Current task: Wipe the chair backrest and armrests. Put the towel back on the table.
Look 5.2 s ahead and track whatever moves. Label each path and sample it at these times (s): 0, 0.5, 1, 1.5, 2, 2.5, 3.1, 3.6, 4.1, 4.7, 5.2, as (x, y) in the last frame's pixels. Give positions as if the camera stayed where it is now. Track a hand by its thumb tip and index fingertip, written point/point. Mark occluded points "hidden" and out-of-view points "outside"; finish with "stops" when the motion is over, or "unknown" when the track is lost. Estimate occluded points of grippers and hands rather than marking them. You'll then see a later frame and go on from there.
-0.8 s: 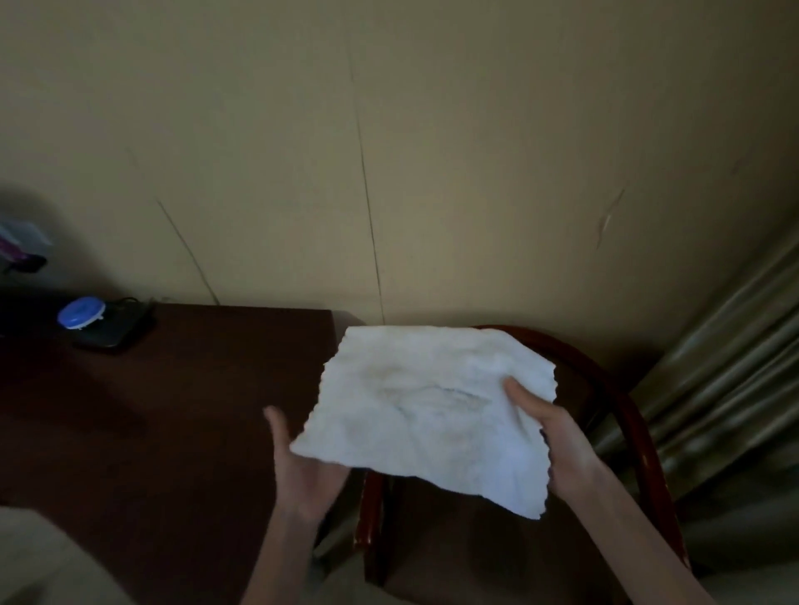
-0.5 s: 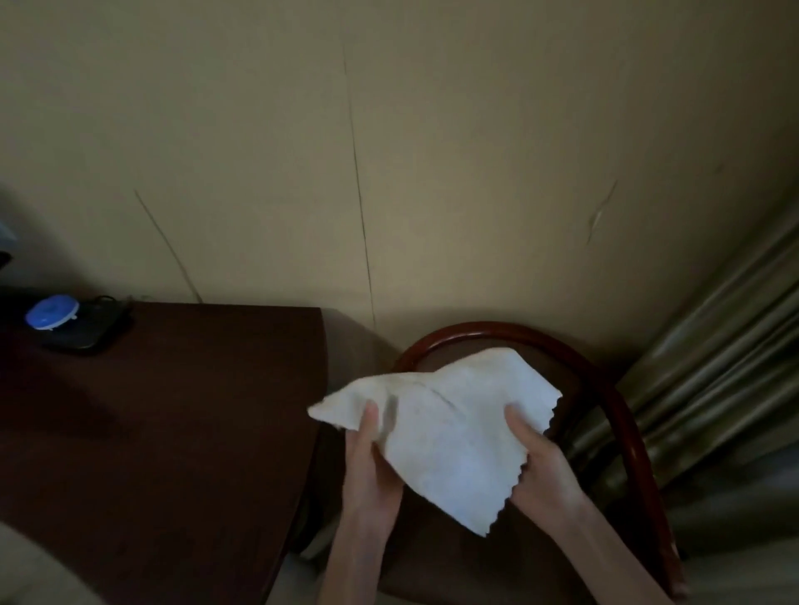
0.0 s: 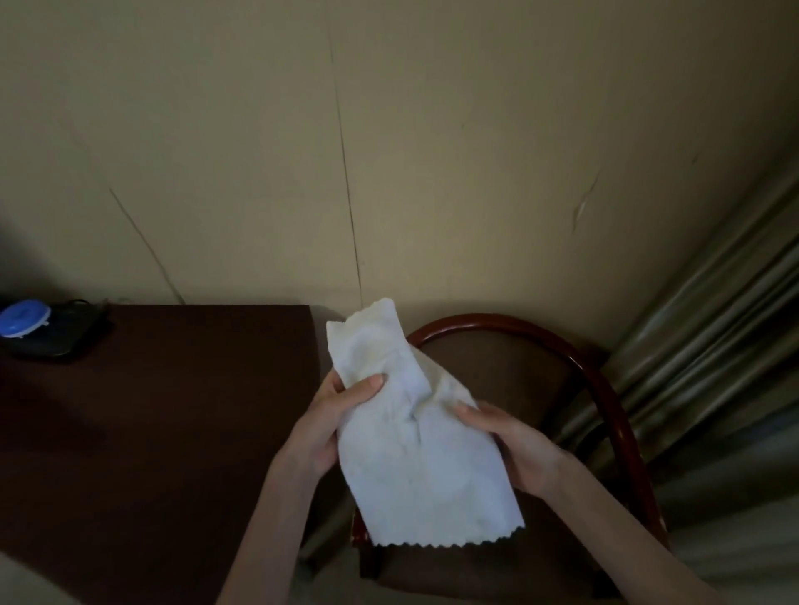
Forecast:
white towel: (418, 443) (456, 431) (453, 428) (438, 422) (424, 441) (415, 418) (422, 379) (409, 376) (313, 421) (19, 547) outside
left hand: (381, 378)/(377, 353) (412, 410)/(385, 378) (417, 398)/(403, 365) (405, 400)/(392, 381) (398, 422)/(403, 407) (370, 383)/(387, 383) (394, 419)/(369, 361) (373, 395)/(364, 367) (250, 437)/(259, 428) outside outside
right hand: (456, 401)/(434, 399) (478, 408)/(482, 377) (486, 409)/(503, 365) (474, 388)/(480, 379) (466, 367)/(454, 377) (440, 390)/(442, 366) (450, 345)/(449, 337) (450, 347)/(446, 334) (342, 396)/(344, 361) (42, 518)/(84, 470) outside/(37, 403)

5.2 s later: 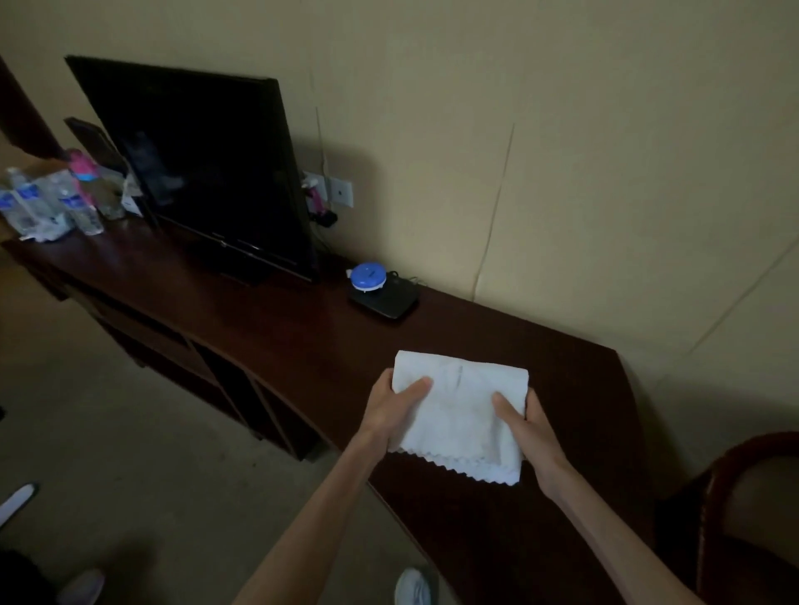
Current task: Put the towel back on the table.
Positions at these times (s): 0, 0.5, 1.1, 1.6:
white towel: (458, 415) (449, 337) (434, 319) (430, 309)
left hand: (431, 378)/(416, 376) (424, 316)/(421, 326) (413, 319)/(407, 328) (421, 318)/(423, 308)
right hand: (490, 395)/(499, 387) (462, 316)/(472, 316) (441, 300)/(447, 296) (438, 296)/(448, 283)

